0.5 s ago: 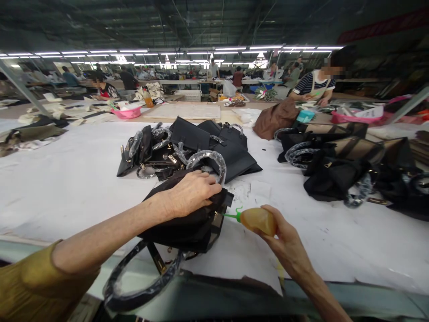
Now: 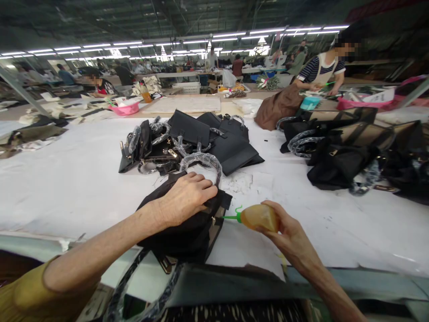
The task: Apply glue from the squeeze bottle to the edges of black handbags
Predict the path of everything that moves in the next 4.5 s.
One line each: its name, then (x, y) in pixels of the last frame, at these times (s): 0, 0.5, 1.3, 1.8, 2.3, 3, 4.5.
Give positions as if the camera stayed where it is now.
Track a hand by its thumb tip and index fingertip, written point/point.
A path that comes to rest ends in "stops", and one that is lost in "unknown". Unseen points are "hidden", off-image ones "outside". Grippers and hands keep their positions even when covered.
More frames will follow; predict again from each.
glue squeeze bottle with green nozzle: (259, 218) (259, 221) (261, 229) (263, 242) (264, 250) (271, 272) (261, 254)
black handbag with wrapped handles: (186, 224) (181, 232) (182, 236) (183, 234) (181, 234) stops
left hand: (207, 209)/(208, 198) (198, 213)/(208, 206) (201, 214)/(209, 207) (201, 214)/(208, 209) (201, 214)/(208, 209) (202, 217)/(208, 209) (204, 218)/(207, 209)
right hand: (258, 223)/(261, 205) (261, 227)/(262, 210) (262, 230)/(264, 216) (264, 243)/(265, 226) (265, 251)/(265, 234) (270, 272)/(267, 250) (264, 258)/(270, 238)

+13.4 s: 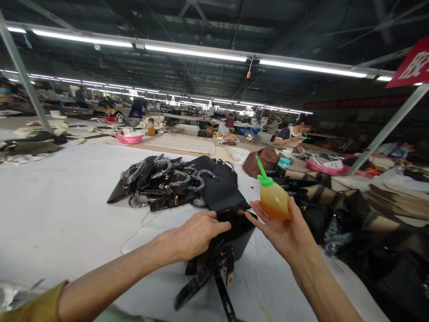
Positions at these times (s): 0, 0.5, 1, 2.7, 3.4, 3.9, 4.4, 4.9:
glue squeeze bottle with green nozzle: (276, 200) (271, 198) (268, 197) (261, 197) (262, 197) (249, 208) (250, 210) (249, 213)
black handbag with wrapped handles: (225, 240) (219, 243) (216, 235) (213, 240) (210, 241) (212, 266) (212, 260) (215, 261)
left hand: (207, 233)/(224, 235) (196, 249)/(199, 250) (183, 304)/(207, 269) (180, 301)/(185, 295) (233, 267)/(227, 242) (196, 257)/(199, 251) (203, 230)/(189, 209) (207, 221)/(196, 218)
right hand: (286, 197)/(270, 194) (281, 196)/(267, 193) (280, 193)/(264, 192) (270, 191)/(258, 187) (272, 191)/(261, 188) (261, 196)/(248, 195) (259, 198)/(247, 196) (259, 200)/(246, 200)

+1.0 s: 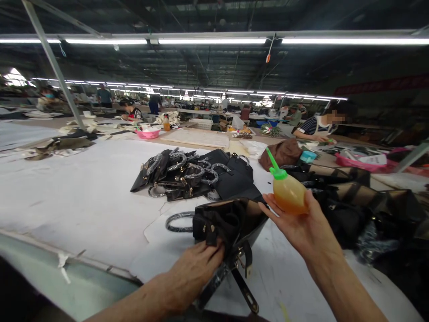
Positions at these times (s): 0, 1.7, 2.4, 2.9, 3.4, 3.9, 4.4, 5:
glue squeeze bottle with green nozzle: (290, 193) (281, 192) (282, 193) (268, 204) (270, 206) (268, 209) (271, 208) (300, 240)
black handbag with wrapped handles: (231, 228) (228, 233) (225, 234) (227, 259) (227, 253) (230, 254) (230, 252) (189, 252)
left hand: (199, 288)/(222, 260) (196, 285)/(200, 281) (249, 262)/(243, 236) (211, 248)/(214, 242) (217, 223)/(204, 202) (221, 214)/(210, 211) (211, 210)/(215, 209) (218, 195)/(216, 197)
right hand: (305, 190)/(286, 187) (293, 186)/(279, 182) (295, 187)/(282, 184) (283, 191)/(267, 190) (280, 194)/(266, 191) (280, 195)/(264, 195) (282, 197)/(267, 196) (307, 238)/(296, 227)

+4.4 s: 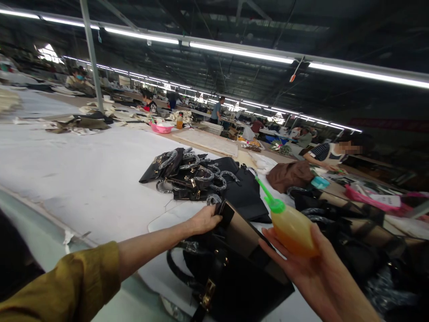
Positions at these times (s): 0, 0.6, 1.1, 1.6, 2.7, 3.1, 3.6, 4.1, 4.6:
glue squeeze bottle with green nozzle: (294, 230) (320, 270) (335, 299) (319, 289) (305, 293) (306, 295) (311, 306) outside outside
black handbag with wrapped handles: (240, 267) (200, 257) (192, 286) (190, 290) (187, 292) (187, 291) (189, 291) (192, 292) (194, 288)
left hand: (220, 218)/(224, 217) (236, 204)/(231, 206) (235, 242)/(233, 243) (234, 245)/(231, 246) (232, 248)/(229, 246) (233, 249)/(229, 247) (235, 246)/(230, 244) (238, 247)/(232, 246) (238, 246)/(234, 243)
right hand: (310, 222)/(290, 217) (332, 271)/(315, 256) (335, 314)/(343, 274) (318, 296)/(330, 270) (323, 312)/(310, 281) (327, 314)/(310, 284) (319, 315)/(315, 289) outside/(325, 318) outside

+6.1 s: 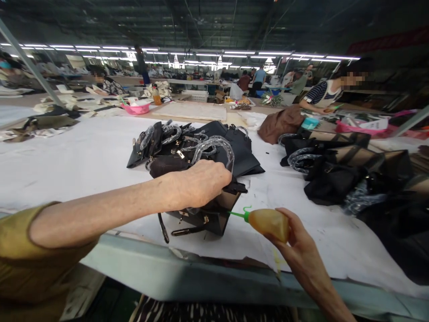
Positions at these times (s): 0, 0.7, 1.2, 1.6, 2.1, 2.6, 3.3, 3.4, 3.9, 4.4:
glue squeeze bottle with green nozzle: (269, 224) (263, 225) (261, 230) (261, 232) (263, 231) (259, 229) (266, 236) (264, 237) (266, 249) (274, 267)
black handbag with wrapped handles: (200, 203) (199, 221) (196, 230) (195, 235) stops
left hand: (217, 187)/(217, 188) (216, 213)/(216, 205) (212, 223)/(215, 211) (208, 228)/(218, 209) (208, 228)/(218, 210) (209, 228)/(219, 211) (206, 230)/(217, 212) (207, 230)/(218, 212) stops
right hand: (269, 229)/(276, 212) (262, 231)/(268, 215) (260, 236)/(265, 220) (259, 234)/(263, 221) (263, 230)/(266, 223) (256, 228)/(261, 220) (266, 233)/(268, 226) (264, 234)/(268, 226) (266, 245)/(267, 237) (275, 260)/(271, 250)

